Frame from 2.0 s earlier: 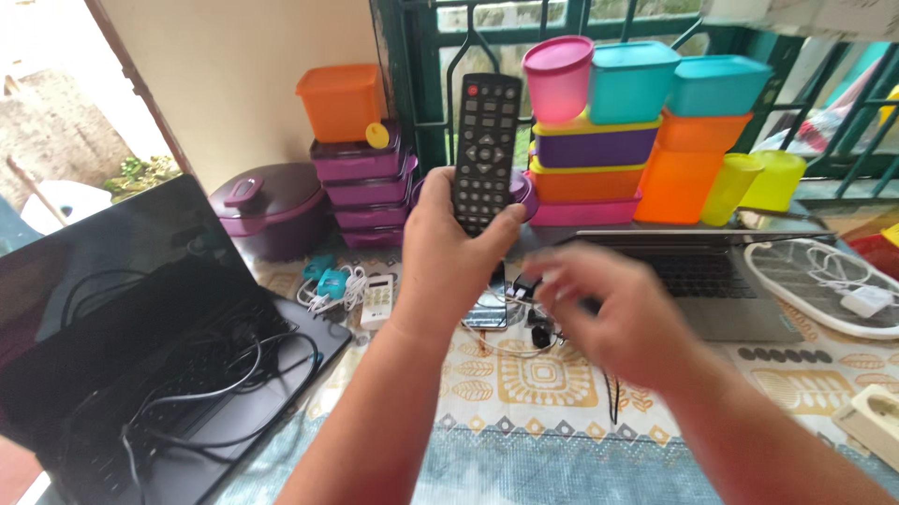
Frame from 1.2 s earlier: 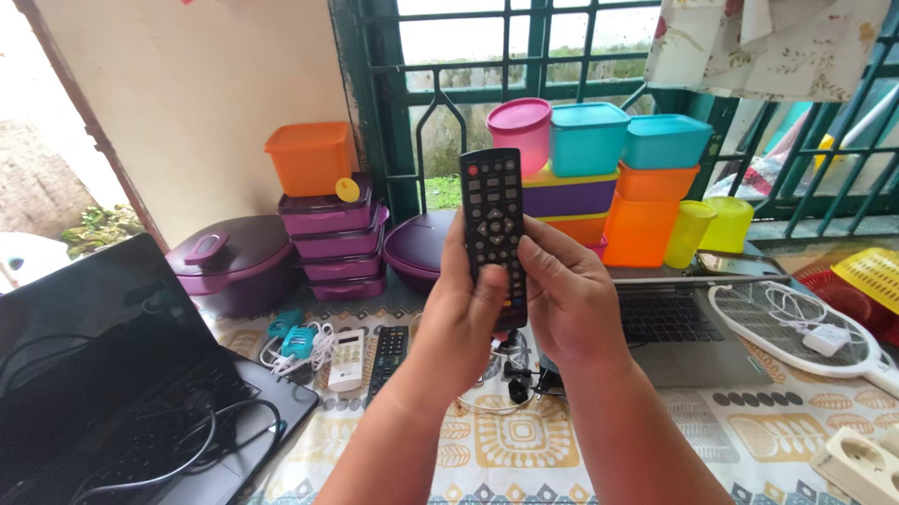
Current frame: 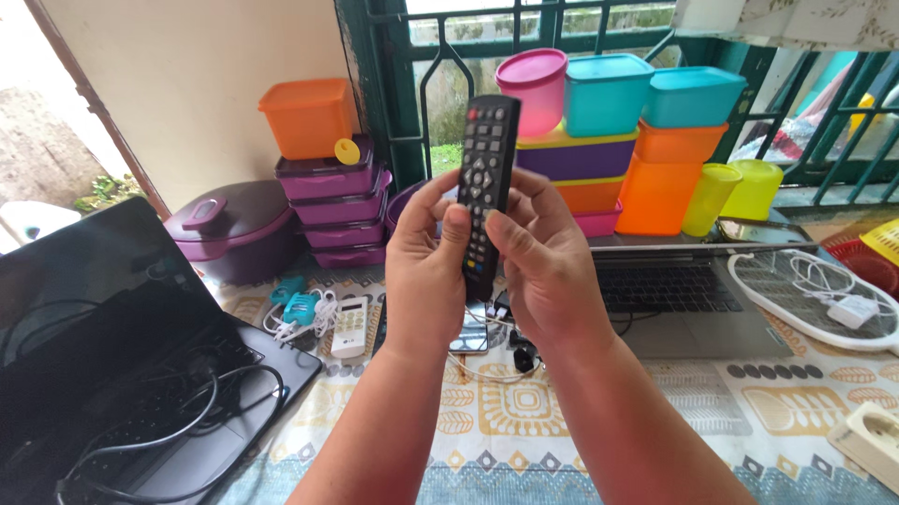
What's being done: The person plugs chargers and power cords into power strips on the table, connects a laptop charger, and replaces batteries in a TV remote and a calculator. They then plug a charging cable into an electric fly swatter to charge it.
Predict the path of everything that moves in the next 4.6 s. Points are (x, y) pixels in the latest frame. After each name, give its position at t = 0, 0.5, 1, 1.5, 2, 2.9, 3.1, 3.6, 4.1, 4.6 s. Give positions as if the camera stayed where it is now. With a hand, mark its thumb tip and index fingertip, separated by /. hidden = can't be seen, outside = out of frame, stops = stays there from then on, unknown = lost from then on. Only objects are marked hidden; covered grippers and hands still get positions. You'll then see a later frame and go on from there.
small black Super HD remote: (485, 196) (509, 171) (460, 178) (453, 178) (457, 179) (472, 183) (473, 188) (481, 191) (457, 182) (454, 184)
left hand: (460, 206)/(462, 170) (524, 253)/(504, 177) (426, 212)/(477, 190) (421, 207)/(462, 190) (424, 209)/(460, 189) (441, 209)/(479, 190) (442, 213)/(479, 194) (446, 216)/(482, 197) (426, 201)/(460, 195) (422, 200)/(472, 198)
right hand: (500, 218)/(496, 172) (504, 214)/(529, 162) (521, 205)/(495, 174) (496, 228)/(498, 199) (487, 240)/(472, 212) (498, 238)/(485, 213) (500, 241)/(487, 219) (480, 242)/(492, 223) (479, 235)/(498, 233) (470, 260)/(470, 243)

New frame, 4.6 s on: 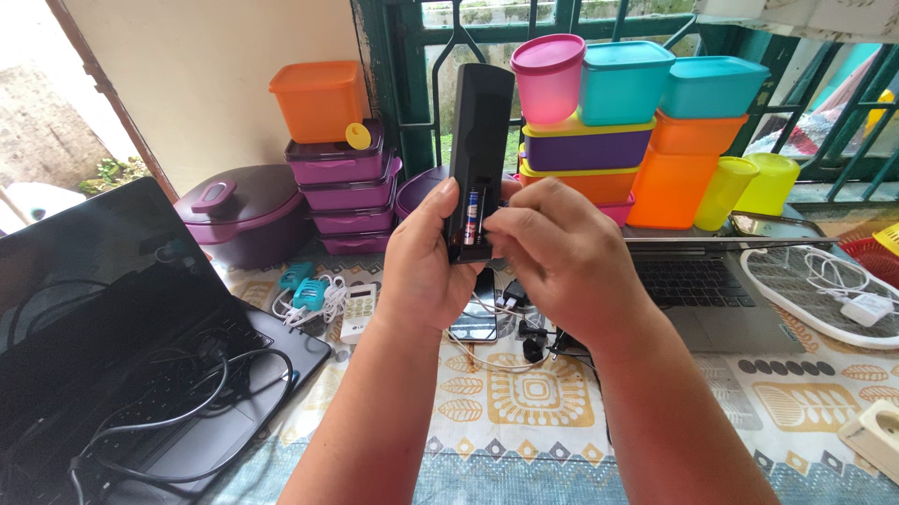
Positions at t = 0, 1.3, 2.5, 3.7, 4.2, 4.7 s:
small black Super HD remote: (478, 163) (478, 160) (481, 162) (472, 155) (478, 171) (489, 191)
blue and white battery: hidden hidden hidden (523, 236) (545, 219) (561, 227)
blue and white battery: (472, 217) (470, 215) (471, 223) (482, 210) (535, 223) (542, 217)
left hand: (444, 178)/(496, 177) (452, 179)/(488, 171) (460, 185)/(488, 168) (456, 189)/(476, 142) (521, 214)/(443, 134) (493, 214)/(468, 153)
right hand: (493, 242)/(495, 224) (486, 234)/(481, 200) (475, 239)/(480, 201) (480, 228)/(498, 202) (549, 195)/(530, 180) (592, 169)/(534, 185)

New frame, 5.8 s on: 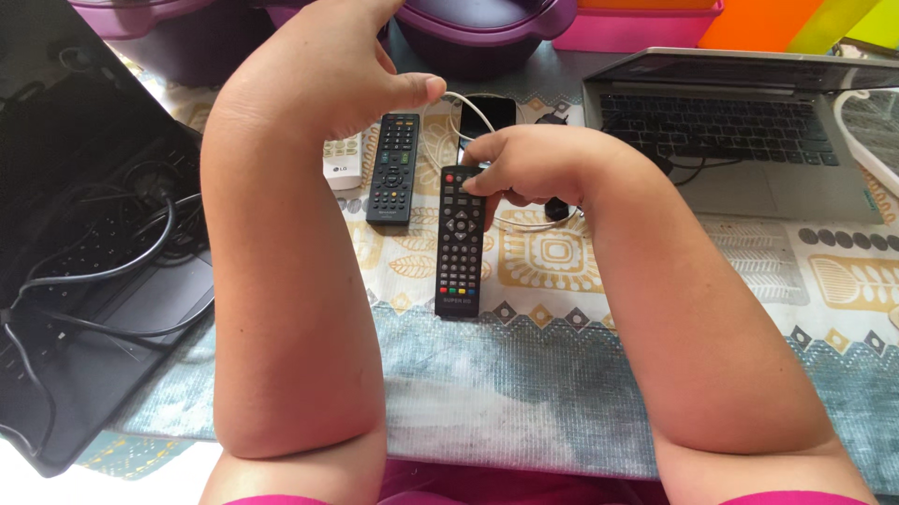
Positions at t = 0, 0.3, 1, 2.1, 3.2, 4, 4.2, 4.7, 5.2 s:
small black Super HD remote: (459, 241) (468, 252) (469, 269) stops
blue and white battery: hidden hidden (520, 243) (498, 286) stops
left hand: (436, 92)/(414, 15) (435, 91)/(412, 15) (418, 123)/(389, 80) (405, 160)/(397, 141) outside outside outside outside outside
right hand: (472, 190)/(466, 194) (483, 203)/(496, 212) (512, 223)/(498, 223) (525, 71)/(539, 73) outside outside outside outside outside

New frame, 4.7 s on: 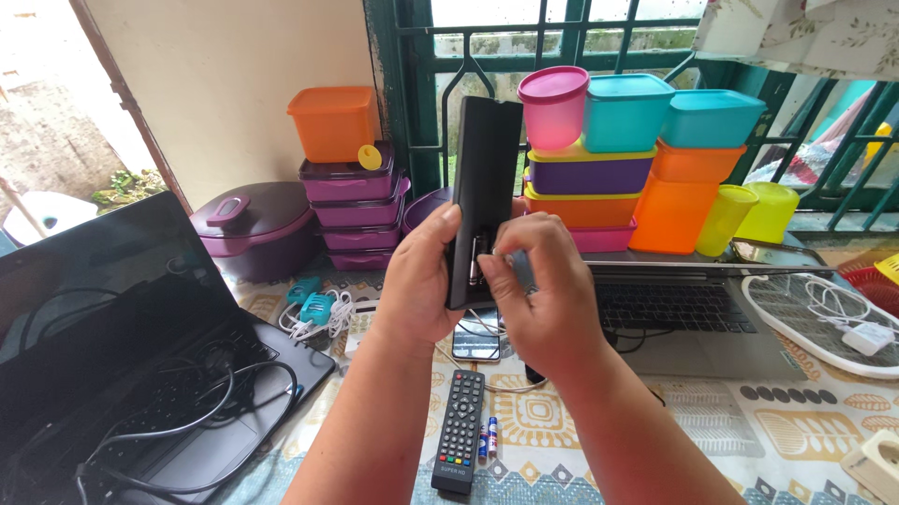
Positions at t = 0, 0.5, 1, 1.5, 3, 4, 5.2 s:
black Sharp TV remote: (483, 202) (468, 197) (489, 212) (478, 212) (468, 203) (489, 226) (530, 313)
black and silver battery: (487, 252) hidden hidden hidden hidden (557, 247) (572, 276)
black and silver battery: (475, 261) (462, 256) (465, 260) (468, 263) hidden (547, 246) hidden
left hand: (449, 207)/(498, 196) (438, 200)/(488, 195) (467, 215)/(501, 201) (455, 209)/(493, 217) (486, 217)/(433, 162) (458, 208)/(481, 184) (520, 292)/(518, 232)
right hand: (486, 256)/(505, 251) (475, 278)/(485, 260) (473, 291)/(476, 281) (468, 290)/(477, 276) (518, 239)/(507, 209) (580, 201)/(539, 208) (549, 238)/(538, 236)

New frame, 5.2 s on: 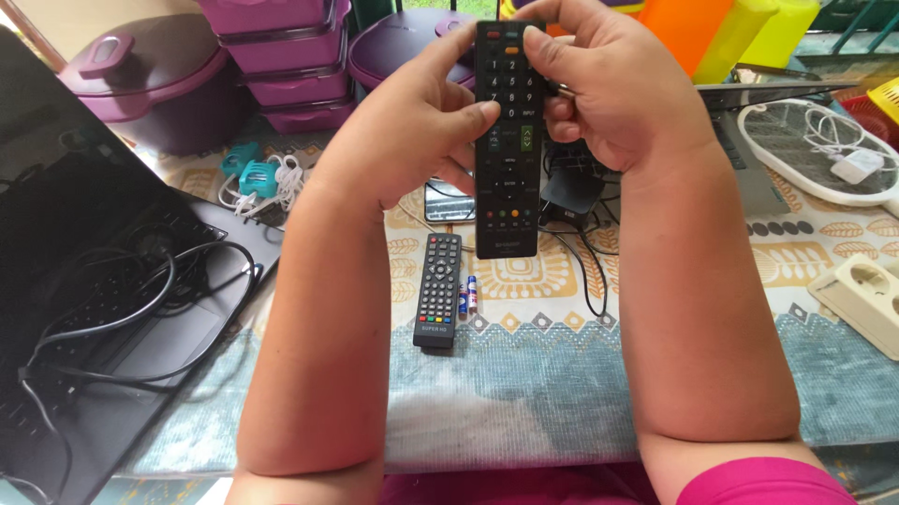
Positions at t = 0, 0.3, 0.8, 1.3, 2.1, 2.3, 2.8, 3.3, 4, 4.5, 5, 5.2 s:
small black Super HD remote: (438, 290) (438, 290) (432, 298) (406, 301) (402, 309) (402, 309) (399, 303) (401, 300) (406, 301) (406, 301) (402, 310) (402, 310)
black Sharp TV remote: (508, 140) (504, 172) (510, 272) (479, 303) (463, 313) (460, 313) (460, 315) (461, 313) (461, 321) stops
blue and white battery: (462, 302) (462, 302) (462, 302) (417, 290) (425, 317) stops
blue and white battery: (472, 293) (472, 293) (472, 293) (439, 306) stops
black and silver battery: (562, 90) (545, 127) hidden hidden (496, 294) (491, 294) (506, 310) (502, 311) (509, 280) (494, 297) (493, 299) (493, 307)
black and silver battery: hidden hidden hidden hidden hidden hidden (500, 313) (496, 313) (502, 282) (486, 299) (486, 301) (486, 310)
left hand: (494, 115)/(489, 31) (488, 138)/(499, 99) (468, 304)/(474, 287) (438, 321)/(447, 297) (407, 343)/(439, 250) (406, 338)/(438, 256) (428, 341)/(423, 281) (424, 308)/(420, 254) (433, 309)/(430, 249) (443, 326)/(444, 262) (432, 273)/(420, 240) (391, 228)/(379, 207)
right hand: (533, 33)/(518, 32) (521, 79)/(508, 92) (510, 197)/(510, 204) (477, 227)/(481, 231) (473, 304)/(483, 272) (463, 303)/(473, 270) (474, 321)/(482, 285) (472, 322)/(478, 287) (499, 294)/(491, 270) (509, 290)/(497, 282) (490, 288)/(489, 270) (477, 265)/(480, 245)

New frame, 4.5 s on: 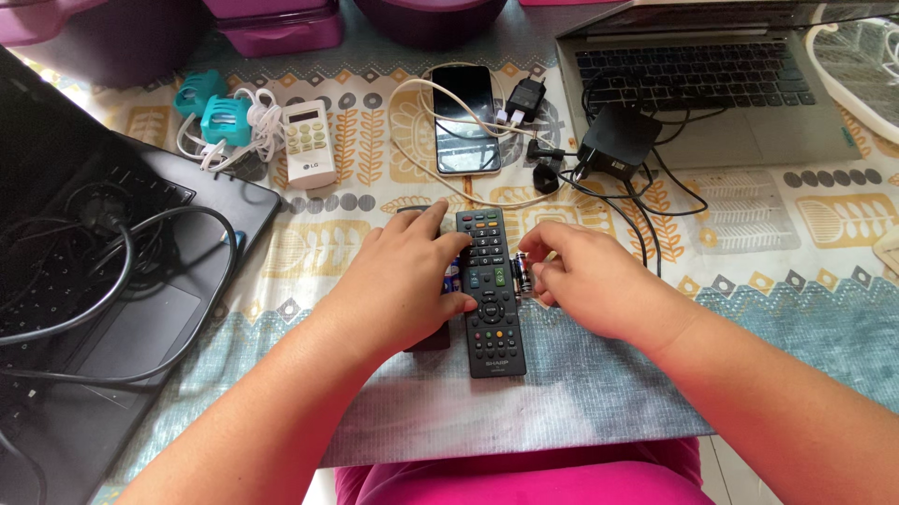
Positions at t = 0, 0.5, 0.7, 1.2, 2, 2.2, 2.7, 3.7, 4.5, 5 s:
white LG remote: (308, 143) (308, 143) (308, 143) (305, 145) (383, 11) outside outside outside outside outside
white remote battery cover: hidden hidden hidden hidden hidden outside outside outside outside (452, 38)
left hand: (469, 311)/(467, 233) (455, 249)/(440, 207) (403, 191)/(386, 164) (339, 169)/(305, 153) (378, 52)/(351, 19) outside outside outside outside outside
right hand: (543, 266)/(527, 255) (524, 265)/(520, 242) (517, 241)/(517, 215) outside outside outside outside outside outside (456, 6)/outside

